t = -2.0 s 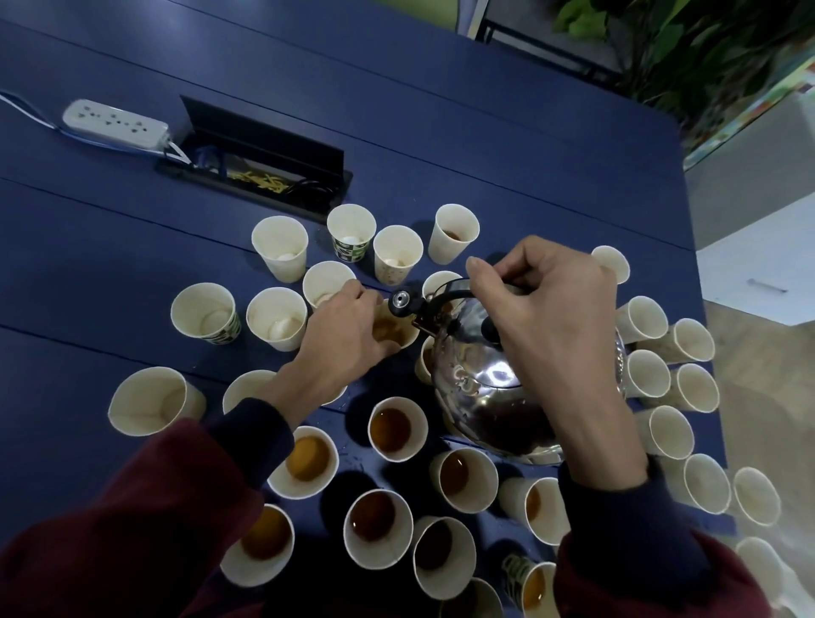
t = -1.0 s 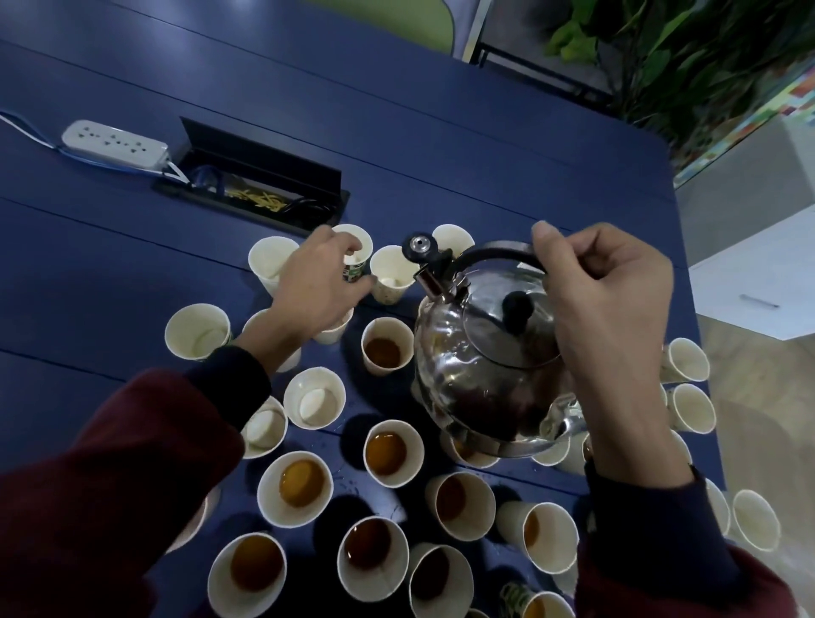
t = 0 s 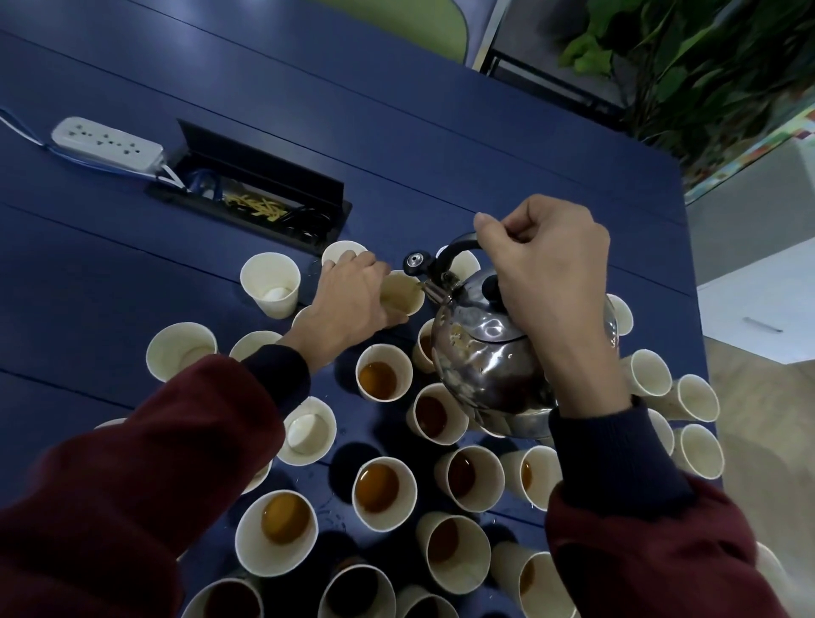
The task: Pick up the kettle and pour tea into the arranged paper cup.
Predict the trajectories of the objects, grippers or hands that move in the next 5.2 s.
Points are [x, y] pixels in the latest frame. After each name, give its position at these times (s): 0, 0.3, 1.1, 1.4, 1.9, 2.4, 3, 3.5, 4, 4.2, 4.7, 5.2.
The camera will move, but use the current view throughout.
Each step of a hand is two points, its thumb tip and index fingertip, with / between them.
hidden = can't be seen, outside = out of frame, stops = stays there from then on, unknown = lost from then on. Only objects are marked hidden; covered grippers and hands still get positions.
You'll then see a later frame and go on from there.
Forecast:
stainless steel kettle: [503, 347] [501, 345] [471, 313] [440, 288] [423, 284] [422, 289] [411, 321] [377, 400] [377, 403] [375, 402] [370, 401] [358, 498]
left hand: [408, 315]/[385, 279] [405, 313]/[382, 283] [346, 277]/[327, 235] [352, 292]/[332, 250] [355, 288]/[328, 250] [357, 287]/[329, 248] [332, 300]/[312, 272] [333, 357]/[306, 317] [331, 358]/[317, 317] [330, 356]/[320, 313] [327, 352]/[313, 299] [304, 468]/[302, 386]
right hand: [486, 208]/[496, 242] [479, 204]/[488, 237] [510, 163]/[510, 211] [445, 145]/[452, 186] [385, 154]/[400, 186] [388, 157]/[400, 188] [430, 176]/[436, 225] [360, 253]/[374, 291] [346, 258]/[361, 296] [346, 257]/[360, 297] [393, 261]/[397, 307] [373, 330]/[380, 380]

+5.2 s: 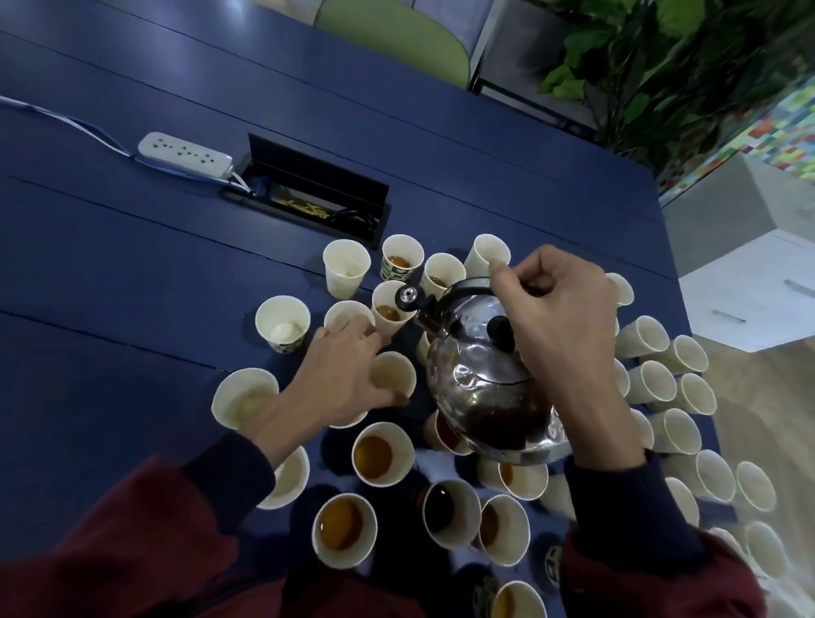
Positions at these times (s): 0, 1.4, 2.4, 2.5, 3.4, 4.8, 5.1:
stainless steel kettle: [494, 376] [506, 427] [431, 497] [417, 499] [384, 512] outside outside
left hand: [406, 399]/[388, 341] [392, 384]/[368, 351] [350, 425]/[333, 379] [347, 425]/[335, 377] [340, 427]/[334, 368] [282, 514]/[267, 442] [278, 517]/[267, 447]
right hand: [500, 260]/[507, 293] [509, 300]/[522, 338] [395, 359]/[407, 392] [387, 358]/[398, 390] [391, 358]/[390, 395] [276, 454]/[294, 489] [278, 460]/[296, 494]

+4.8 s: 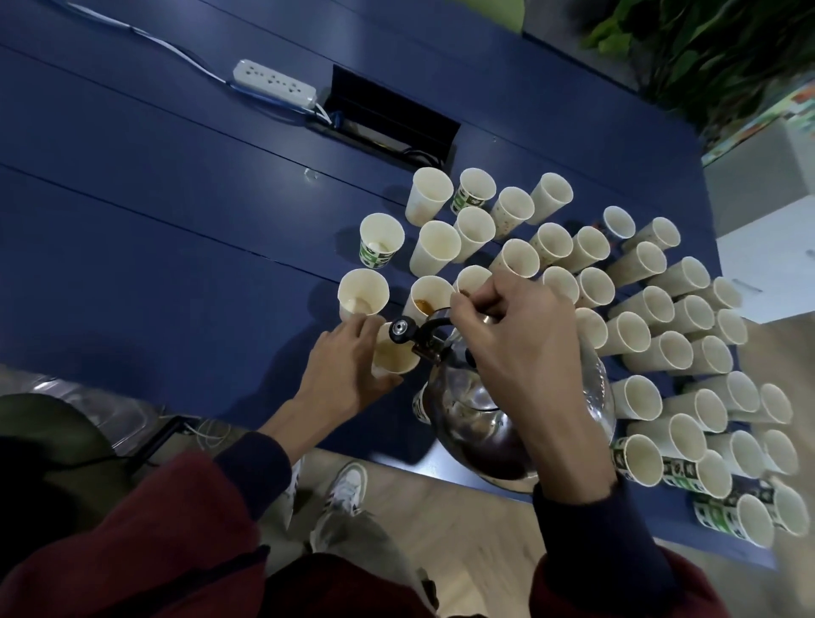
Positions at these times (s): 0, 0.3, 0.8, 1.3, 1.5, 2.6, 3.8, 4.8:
stainless steel kettle: [497, 403] [489, 406] [482, 416] [467, 382] [460, 350] [449, 326] [442, 311] [467, 207]
left hand: [400, 381]/[385, 326] [399, 382]/[386, 329] [399, 386]/[386, 327] [373, 320]/[352, 279] [370, 314]/[345, 256] [367, 318]/[355, 274] [361, 277]/[349, 227] [392, 249]/[386, 211]
right hand: [458, 290]/[472, 315] [458, 296]/[471, 321] [467, 297]/[477, 325] [504, 262]/[501, 300] [504, 226]/[499, 270] [419, 204]/[431, 233] [476, 184]/[473, 218] [437, 112]/[446, 139]

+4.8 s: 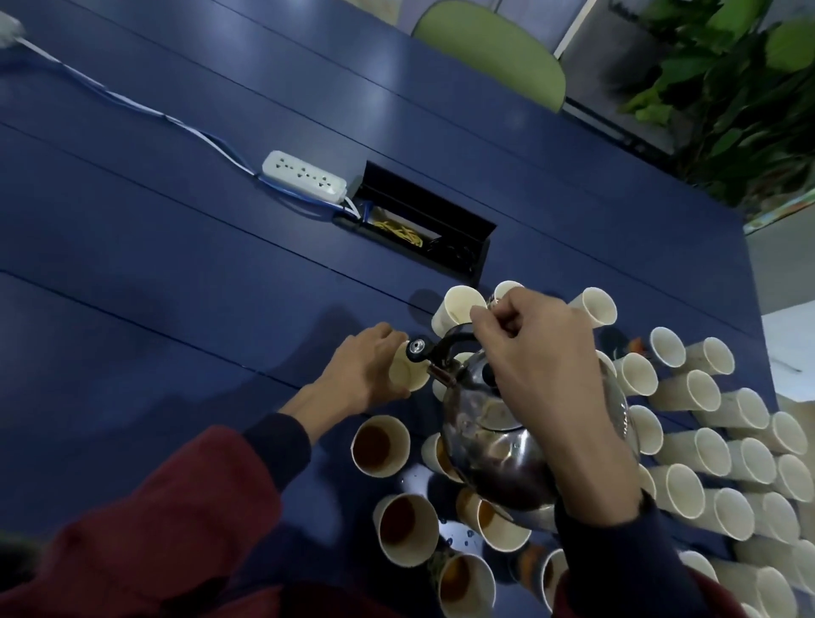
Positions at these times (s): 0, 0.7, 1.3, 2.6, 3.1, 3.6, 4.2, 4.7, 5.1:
stainless steel kettle: [512, 428] [510, 427] [526, 419] [600, 436] [607, 442] [591, 455] [536, 379] [451, 282] [431, 267]
left hand: [413, 390]/[410, 340] [411, 385]/[410, 341] [432, 376]/[422, 313] [474, 401]/[475, 350] [474, 398]/[476, 343] [475, 394]/[472, 339] [553, 295]/[568, 326] [467, 188]/[468, 234] [451, 169]/[431, 210]
right hand: [482, 301]/[490, 335] [487, 303]/[493, 336] [566, 309]/[567, 349] [564, 321]/[575, 350] [570, 322]/[577, 351] [596, 339]/[601, 372] [579, 316]/[578, 304] [501, 322]/[512, 304] [453, 325]/[477, 292]

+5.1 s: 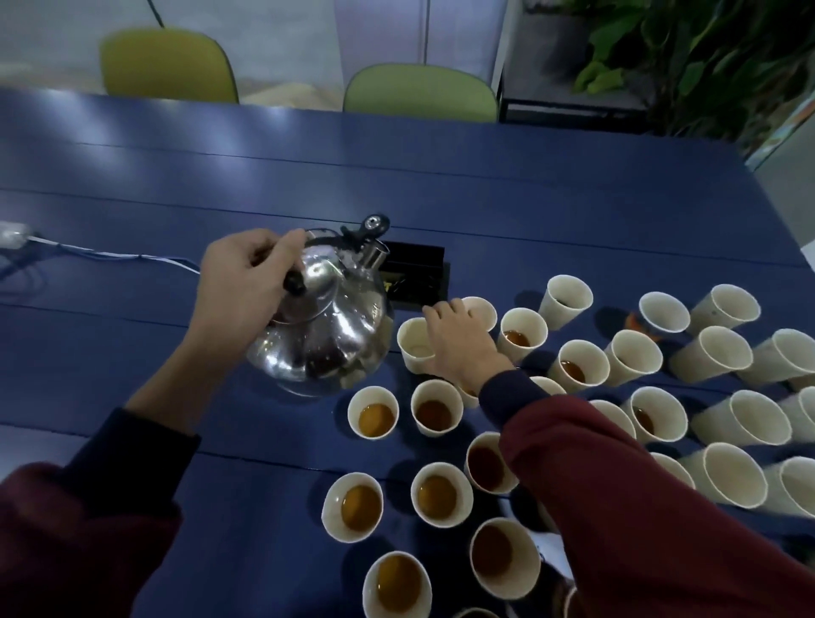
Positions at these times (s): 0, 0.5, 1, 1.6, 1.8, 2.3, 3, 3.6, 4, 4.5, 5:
stainless steel kettle: [318, 319] [293, 321] [242, 321] [166, 391] [155, 398] [172, 403] [347, 406] [256, 405] [203, 366] [240, 354] [240, 354]
white paper cup: [416, 344] [408, 318] [388, 368] [368, 465] [355, 479] [392, 494] [491, 489] [435, 406] [389, 326] [385, 318] [387, 339]
left hand: [298, 227]/[301, 268] [329, 230]/[317, 241] [391, 296]/[377, 289] [403, 507]/[387, 473] [399, 553]/[390, 518] [464, 586]/[426, 541] [663, 518]/[627, 500] [384, 273]/[351, 280] [253, 245]/[231, 262] [289, 267]/[275, 278] [275, 259]/[266, 273]
right hand: [410, 359]/[428, 318] [395, 338]/[414, 299] [367, 388]/[395, 338] [340, 486]/[380, 420] [326, 503]/[364, 444] [355, 522]/[388, 463] [448, 520]/[477, 457] [402, 423]/[427, 370] [364, 329]/[393, 303] [370, 327]/[391, 307] [374, 360]/[407, 314]

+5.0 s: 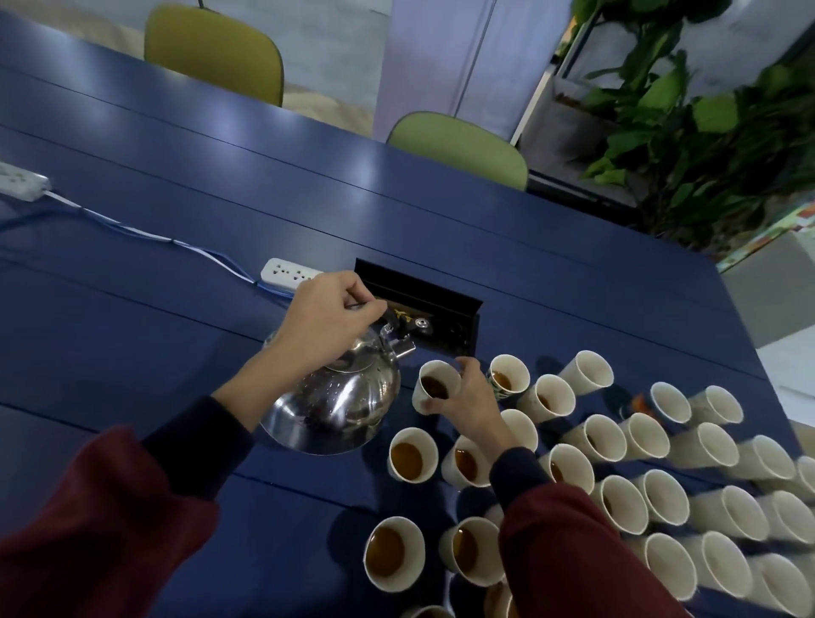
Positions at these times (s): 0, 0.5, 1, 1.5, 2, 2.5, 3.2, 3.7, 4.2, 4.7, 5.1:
stainless steel kettle: [331, 386] [370, 474] [528, 551] outside outside outside outside outside outside outside outside
white paper cup: [436, 386] [448, 397] [448, 397] [448, 397] [448, 397] [448, 397] hidden hidden hidden hidden hidden
left hand: [384, 300]/[372, 311] [454, 357]/[424, 374] [717, 502]/[661, 516] outside outside outside outside outside outside outside outside
right hand: [421, 405]/[454, 363] [440, 409]/[476, 358] [634, 494]/[641, 472] outside outside outside outside outside outside outside outside

